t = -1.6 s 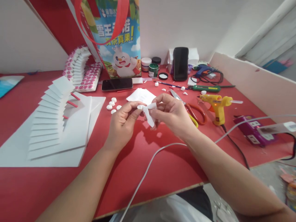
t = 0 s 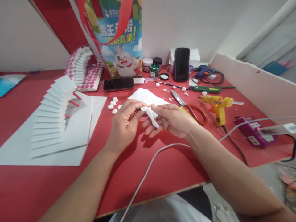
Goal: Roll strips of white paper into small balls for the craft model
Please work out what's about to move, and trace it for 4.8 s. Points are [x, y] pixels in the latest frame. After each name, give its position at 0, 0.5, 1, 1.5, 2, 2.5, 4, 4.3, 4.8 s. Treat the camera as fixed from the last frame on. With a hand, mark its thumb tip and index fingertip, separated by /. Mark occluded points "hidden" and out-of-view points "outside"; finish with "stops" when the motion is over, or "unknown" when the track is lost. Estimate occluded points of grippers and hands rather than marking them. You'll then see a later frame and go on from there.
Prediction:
rolled white paper strip: [149, 114] [149, 114] [148, 112] [146, 111] [144, 108] [145, 109] [146, 112] [148, 112] [146, 111]
right hand: [148, 104]/[147, 117] [150, 114]/[150, 117] [148, 112]/[149, 112] [145, 111]/[150, 119] [149, 113]/[148, 119] [150, 113]/[148, 119] [151, 115]/[151, 124] [149, 107]/[149, 118] [148, 110]/[149, 114]

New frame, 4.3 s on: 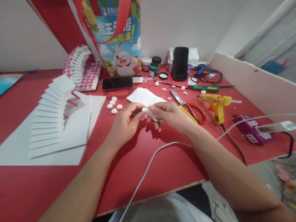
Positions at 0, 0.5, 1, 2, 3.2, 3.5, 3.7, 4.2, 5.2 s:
rolled white paper strip: [147, 111] [145, 110] [145, 108] [145, 111] [142, 113] [139, 110] [127, 108] [143, 110] [145, 110]
left hand: [146, 111]/[148, 110] [146, 111]/[147, 109] [147, 108]/[147, 108] [148, 113]/[147, 110] [146, 113]/[149, 108] [142, 108]/[140, 111] [130, 105]/[133, 115] [147, 111]/[144, 109] [148, 112]/[149, 109]
right hand: [148, 106]/[148, 117] [147, 109]/[148, 113] [148, 109]/[151, 115] [149, 113]/[149, 118] [144, 115]/[144, 117] [144, 112]/[147, 113] [147, 109]/[151, 114] [146, 113]/[147, 110] [146, 110]/[148, 112]

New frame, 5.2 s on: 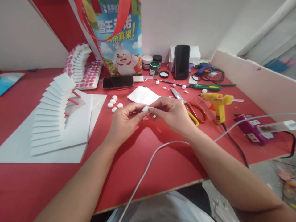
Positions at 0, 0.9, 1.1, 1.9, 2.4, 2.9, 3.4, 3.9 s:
rolled white paper strip: [146, 109] [150, 114] [149, 112] [143, 109] [143, 107] [137, 103] stops
yellow hot glue gun: [219, 104] [219, 104] [219, 104] [219, 104] [217, 103] [184, 87] [173, 102] [169, 104]
left hand: [149, 111]/[150, 108] [148, 115]/[153, 114] [147, 115]/[151, 113] [146, 111]/[145, 107] [147, 109]/[145, 106] [141, 101]/[139, 103] stops
right hand: [147, 109]/[149, 111] [147, 115]/[149, 113] [149, 105]/[150, 111] [165, 119]/[187, 129] [208, 109]/[214, 115] [175, 97]/[173, 100] [162, 108]/[168, 118] [159, 111]/[161, 117]

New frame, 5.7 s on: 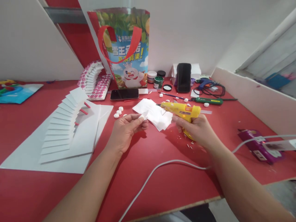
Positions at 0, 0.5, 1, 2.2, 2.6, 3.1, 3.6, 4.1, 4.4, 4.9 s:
rolled white paper strip: [143, 117] [145, 117] [145, 117] [143, 116] [142, 118] [140, 116] [147, 119] [146, 121] [147, 122] [135, 113]
yellow hot glue gun: [185, 115] [218, 114] stops
left hand: [146, 117]/[144, 116] [147, 117]/[147, 117] [148, 117]/[146, 117] [147, 117]/[145, 116] [146, 118]/[143, 117] [144, 118]/[141, 115] [149, 123]/[146, 117] [150, 123]/[147, 120] [153, 125]/[147, 122] [136, 113]/[136, 114]
right hand: [172, 117]/[177, 125] [206, 115]/[210, 122] [223, 128]/[219, 126] [152, 119]/[141, 116] [150, 123]/[142, 118] [151, 126]/[138, 116] [151, 113]/[163, 122] [143, 123]/[159, 128] [144, 123]/[158, 130] [160, 102]/[160, 129]

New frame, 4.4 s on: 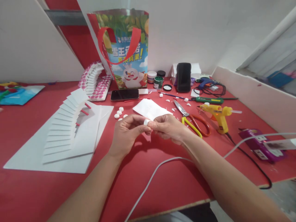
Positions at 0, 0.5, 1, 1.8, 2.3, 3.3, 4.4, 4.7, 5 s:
rolled white paper strip: [147, 123] [134, 113] [143, 119] [150, 123] [148, 120] [144, 118] stops
left hand: [153, 125]/[147, 122] [136, 114]/[136, 114] [145, 120]/[143, 119] [152, 126]/[151, 120] [150, 123]/[151, 116] [148, 120]/[146, 115] [144, 117]/[142, 112] [144, 118]/[142, 113] [146, 119]/[144, 114]
right hand: [144, 124]/[158, 130] [159, 102]/[160, 130] [152, 117]/[158, 122] [154, 115]/[158, 119] [153, 118]/[155, 117] [156, 105]/[164, 117] [167, 115]/[164, 114] [161, 121]/[163, 120] [156, 119]/[162, 125]

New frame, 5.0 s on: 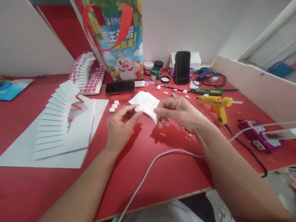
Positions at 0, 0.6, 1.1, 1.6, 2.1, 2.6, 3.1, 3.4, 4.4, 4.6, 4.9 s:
rolled white paper strip: [138, 109] [140, 110] [145, 111] [146, 113] [145, 113] [141, 111] [142, 112] [143, 115] [143, 116] [142, 115] [141, 111]
left hand: [142, 111]/[140, 106] [144, 113]/[142, 106] [147, 114]/[148, 107] [146, 115]/[150, 109] [145, 116]/[148, 109] [143, 111]/[145, 108] [147, 114]/[145, 112] [149, 116]/[144, 115] [147, 117]/[144, 120] [147, 116]/[144, 116] [144, 113]/[143, 108]
right hand: [151, 111]/[158, 118] [154, 104]/[151, 104] [143, 112]/[147, 111] [142, 115]/[147, 113] [143, 114]/[146, 114] [145, 113]/[141, 108] [148, 114]/[143, 106] [148, 110]/[150, 113] [139, 118]/[153, 121] [149, 113]/[154, 117] [151, 109]/[150, 109]

